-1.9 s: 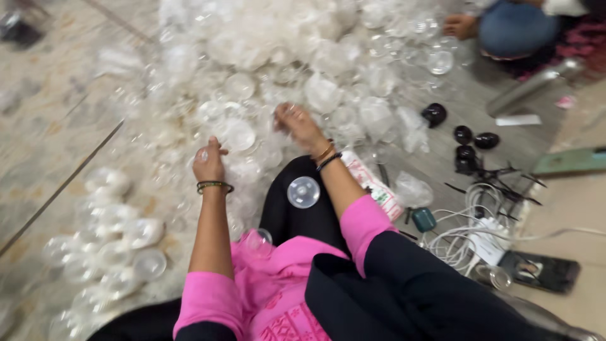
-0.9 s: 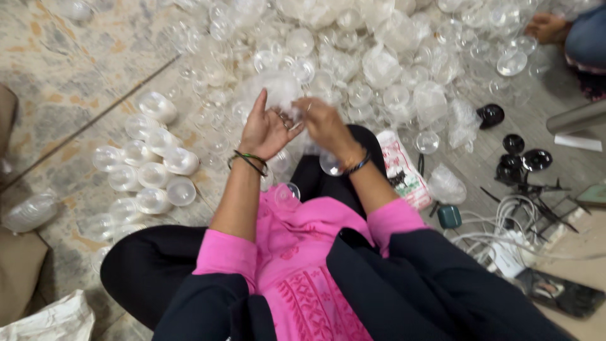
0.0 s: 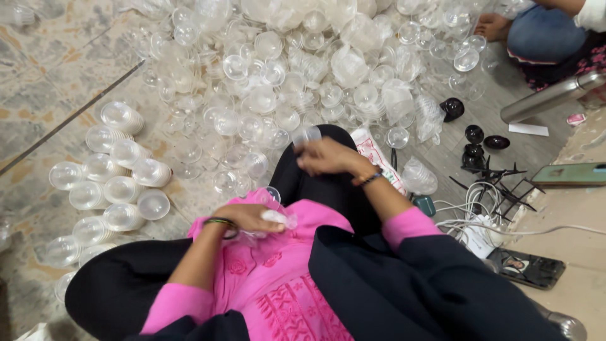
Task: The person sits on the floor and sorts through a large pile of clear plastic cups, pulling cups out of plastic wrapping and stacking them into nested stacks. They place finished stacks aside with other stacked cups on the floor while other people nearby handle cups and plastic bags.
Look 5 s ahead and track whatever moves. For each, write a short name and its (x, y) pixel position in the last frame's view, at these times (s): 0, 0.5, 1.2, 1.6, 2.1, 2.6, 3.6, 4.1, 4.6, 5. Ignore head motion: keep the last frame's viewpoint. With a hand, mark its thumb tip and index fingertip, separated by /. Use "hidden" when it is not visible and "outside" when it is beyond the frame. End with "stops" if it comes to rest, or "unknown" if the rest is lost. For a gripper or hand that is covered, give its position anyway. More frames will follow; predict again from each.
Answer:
crumpled clear plastic wrapping: (273, 221) (257, 127) (278, 103) (280, 105) (280, 107) (270, 105) (293, 135) (313, 149) (297, 123) (272, 115)
wrapped stack of clear cups: hidden (311, 31) (287, 72) (286, 74) (287, 76) (288, 79) (291, 92) (300, 103) (293, 86) hidden
left hand: (279, 230)/(282, 227) (240, 100)/(256, 112) (274, 63)/(273, 83) (271, 85)/(259, 73) (272, 79)/(272, 82) (266, 76)/(267, 74) (284, 101)/(281, 106) (307, 109)/(295, 114) (283, 81)/(277, 92) (255, 81)/(276, 84)
right hand: (300, 166)/(295, 158) (303, 33)/(308, 10) (289, 83)/(297, 55) (287, 86)/(302, 61) (300, 78)/(292, 67) (291, 77)/(287, 60) (303, 68)/(309, 82) (309, 74)/(312, 98) (301, 85)/(302, 77) (275, 124)/(271, 103)

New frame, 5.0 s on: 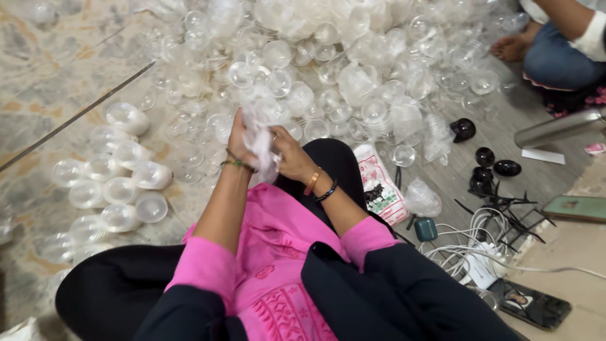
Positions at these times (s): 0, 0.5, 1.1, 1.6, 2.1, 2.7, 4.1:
crumpled clear plastic wrapping: (261, 144) (251, 155) (269, 167) (258, 184) (263, 176) (248, 113) (256, 113)
wrapped stack of clear cups: hidden hidden (283, 129) (271, 152) (280, 126) (273, 128) (279, 105)
left hand: (245, 106)/(269, 110) (200, 112)/(230, 122) (285, 126)/(280, 123) (282, 158)/(274, 142) (263, 133)/(274, 143) (268, 116)/(264, 116) (273, 120)/(256, 108)
right hand: (264, 154)/(261, 131) (311, 76)/(316, 69) (299, 106)/(300, 106) (280, 126)/(286, 128) (297, 102)/(294, 107) (289, 117)/(288, 110) (282, 93)/(286, 96)

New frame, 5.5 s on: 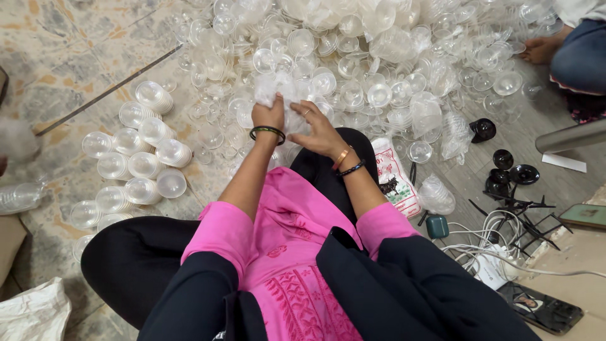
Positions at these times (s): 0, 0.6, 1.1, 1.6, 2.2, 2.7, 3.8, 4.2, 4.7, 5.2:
crumpled clear plastic wrapping: (272, 90) (214, 142) (148, 206) (162, 194) (231, 176) (257, 178) (291, 154) (286, 140) (285, 136) (292, 129)
wrapped stack of clear cups: (425, 114) (425, 114) (425, 114) (425, 114) (425, 114) (423, 106) (296, 113) (298, 106) (303, 110) (309, 115)
left hand: (283, 85)/(278, 95) (194, 108)/(218, 108) (114, 183)/(129, 177) (146, 171)/(164, 162) (227, 162)/(241, 157) (251, 156)/(256, 154) (304, 114)/(295, 117) (291, 107)/(283, 101) (293, 94)/(297, 92) (302, 96)/(306, 95)
right hand: (287, 134)/(286, 104) (231, 149)/(217, 145) (193, 164)/(187, 156) (166, 204)/(157, 181) (238, 185)/(233, 166) (413, 98)/(437, 77) (298, 112)/(298, 97) (305, 105)/(306, 104) (318, 85)/(319, 93) (325, 83)/(325, 89)

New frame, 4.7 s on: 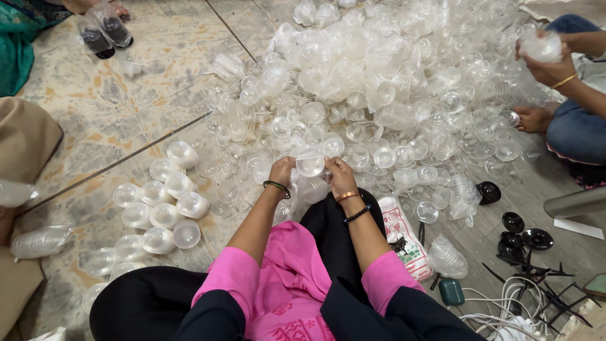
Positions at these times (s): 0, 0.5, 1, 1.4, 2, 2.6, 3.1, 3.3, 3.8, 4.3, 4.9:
crumpled clear plastic wrapping: (292, 194) (299, 188) (286, 174) (292, 195) (268, 193) (199, 290) (201, 313) (205, 318) hidden hidden hidden
left hand: (301, 157)/(305, 155) (309, 159)/(313, 158) (271, 130)/(273, 133) (296, 160)/(302, 164) (249, 184)/(286, 190) (193, 266)/(204, 264) (172, 295)/(209, 280) (175, 326)/(173, 301) (169, 306)/(168, 296) outside (174, 325)/(183, 327)
right hand: (324, 150)/(324, 158) (331, 149)/(330, 154) (339, 133)/(337, 136) (345, 135)/(336, 133) (274, 204)/(277, 183) (200, 277)/(196, 264) (195, 315)/(193, 306) (195, 332)/(198, 323) (210, 336)/(209, 339) (244, 278)/(239, 261) (256, 311)/(263, 292)

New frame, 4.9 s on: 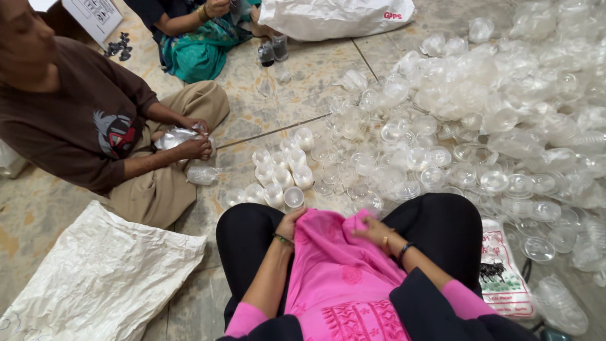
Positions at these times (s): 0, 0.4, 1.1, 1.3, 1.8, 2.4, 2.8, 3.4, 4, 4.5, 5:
small nested stack of clear cups: hidden hidden hidden hidden hidden hidden (332, 185) (314, 175) (317, 177) (324, 175) (292, 165)
left hand: (302, 203)/(308, 206) (257, 212)/(254, 216) (265, 255)/(260, 257) (245, 311)/(240, 311) (339, 209)/(337, 201) (333, 179)/(329, 179) (327, 165)/(335, 179) (303, 154)/(321, 162) (324, 160)/(319, 163) (325, 158)/(330, 168) (297, 150)/(290, 154)
right hand: (353, 229)/(359, 222) (444, 183)/(461, 177) (477, 268)/(481, 257) (471, 307)/(476, 307) (359, 203)/(351, 186) (354, 173)/(347, 169) (335, 178)/(336, 175) (335, 160)/(338, 148) (336, 166)/(333, 160) (329, 167)/(328, 166) (309, 153)/(305, 147)

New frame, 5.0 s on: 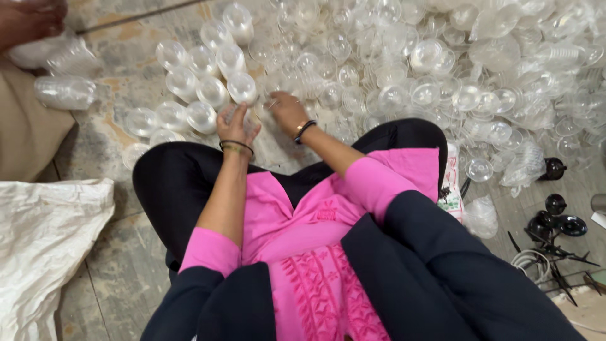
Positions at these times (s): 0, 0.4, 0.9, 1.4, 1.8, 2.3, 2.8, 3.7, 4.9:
small nested stack of clear cups: (242, 121) (260, 120) (284, 135) (285, 128) (283, 127) (278, 136) (287, 143) (288, 132) (280, 151)
clear plastic cup: hidden (321, 83) (293, 132) hidden hidden hidden hidden hidden hidden
left hand: (247, 101)/(237, 102) (258, 96)/(255, 99) (281, 115)/(282, 115) (290, 123)/(287, 113) (288, 118)/(280, 109) (279, 116)/(281, 116) (297, 119)/(279, 116) (280, 138)/(287, 117) (282, 150)/(275, 139)
right hand: (268, 109)/(262, 100) (311, 88)/(318, 70) (294, 132)/(289, 118) (300, 123)/(298, 123) (295, 119)/(297, 121) (299, 123)/(298, 117) (289, 132)/(287, 126) (290, 133)/(283, 120) (299, 143)/(301, 114)

